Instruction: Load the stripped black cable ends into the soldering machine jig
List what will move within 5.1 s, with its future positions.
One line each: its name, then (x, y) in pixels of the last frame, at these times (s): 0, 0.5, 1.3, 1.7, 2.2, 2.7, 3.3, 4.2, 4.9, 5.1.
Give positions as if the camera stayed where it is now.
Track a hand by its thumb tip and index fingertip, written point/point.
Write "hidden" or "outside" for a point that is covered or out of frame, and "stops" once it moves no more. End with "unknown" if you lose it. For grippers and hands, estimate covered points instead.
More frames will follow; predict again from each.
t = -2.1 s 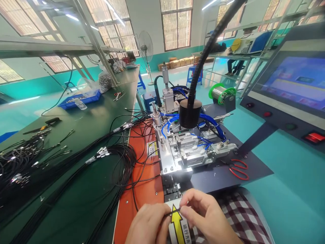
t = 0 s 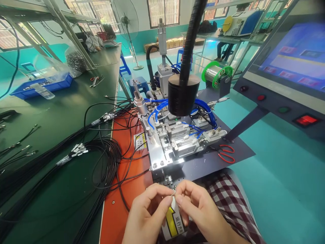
left hand: (174, 195)/(174, 197) (176, 191)/(174, 198) (177, 204)/(172, 207) (176, 202)/(170, 207) (174, 197)/(169, 204) (177, 196)/(169, 204) (176, 197)/(170, 204) (178, 196)/(172, 204) (174, 194)/(172, 204) (173, 195)/(175, 198)
right hand: (172, 194)/(177, 205) (172, 185)/(178, 192) (170, 193)/(177, 201) (172, 189)/(175, 198) (170, 193)/(176, 202) (174, 192)/(177, 204) (178, 200)/(177, 206) (173, 189)/(178, 200) (173, 189)/(177, 199) (174, 188)/(179, 197)

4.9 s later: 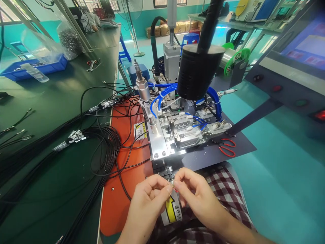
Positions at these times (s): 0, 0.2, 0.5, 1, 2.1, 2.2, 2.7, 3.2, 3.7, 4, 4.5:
black cable with stripped end: (120, 177) (118, 176) (118, 173) (115, 172) stops
left hand: (175, 184)/(172, 194) (173, 185)/(175, 188) (164, 178)/(171, 177) (160, 177)/(170, 170) stops
right hand: (173, 180)/(177, 189) (174, 178)/(179, 187) (176, 167)/(181, 175) (172, 163)/(176, 170) (173, 164)/(176, 171) (175, 165)/(176, 172) (176, 165)/(175, 171) (176, 165)/(176, 171) stops

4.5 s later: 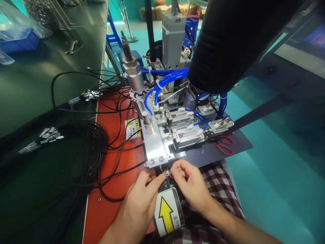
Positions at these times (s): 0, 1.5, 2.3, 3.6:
black cable with stripped end: (99, 183) (98, 182) (98, 184) (94, 193)
left hand: (156, 185)/(167, 175) (154, 185)/(166, 175) (153, 190)/(164, 176) (123, 219)/(130, 195)
right hand: (171, 168)/(173, 175) (172, 172)/(175, 178) (169, 166)/(172, 175) (188, 187)/(191, 194)

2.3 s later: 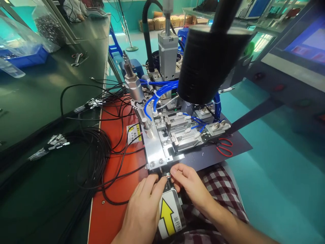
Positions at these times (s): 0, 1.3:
black cable with stripped end: (103, 186) (99, 196)
left hand: (155, 192)/(165, 179) (127, 221)/(133, 198)
right hand: (169, 168)/(173, 177) (188, 189)/(191, 196)

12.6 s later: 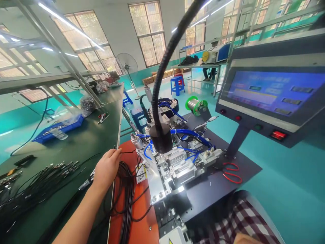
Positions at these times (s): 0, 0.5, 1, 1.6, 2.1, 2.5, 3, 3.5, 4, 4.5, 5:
bundle of black cables: (126, 180) (126, 180) (121, 185) (117, 189) (119, 185) (122, 182) stops
black cable with stripped end: hidden hidden (131, 228) (136, 239) (141, 228) outside (127, 242) (132, 232) (132, 232) (132, 230) (132, 235)
left hand: (123, 155)/(126, 151) (122, 236)/(119, 226) outside outside outside outside outside (172, 240)/(175, 227) (175, 236)/outside (173, 237)/outside outside

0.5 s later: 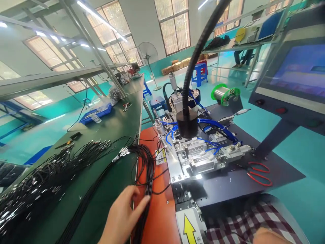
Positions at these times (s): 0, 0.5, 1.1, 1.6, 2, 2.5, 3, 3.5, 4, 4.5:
bundle of black cables: (146, 157) (143, 161) (141, 163) (142, 161) (144, 159) stops
black cable with stripped end: hidden (152, 195) (156, 203) (160, 197) (143, 204) (150, 203) (153, 197) (153, 197) (153, 196) (153, 199)
left hand: (145, 199)/(142, 191) (146, 216)/(149, 210) (143, 233)/(143, 230) (129, 224)/(132, 215) (166, 235)/(173, 225) (189, 231)/(194, 225) (189, 211)/(191, 203) (191, 209)/(190, 217) (189, 209)/(188, 216) (195, 219)/(191, 224)

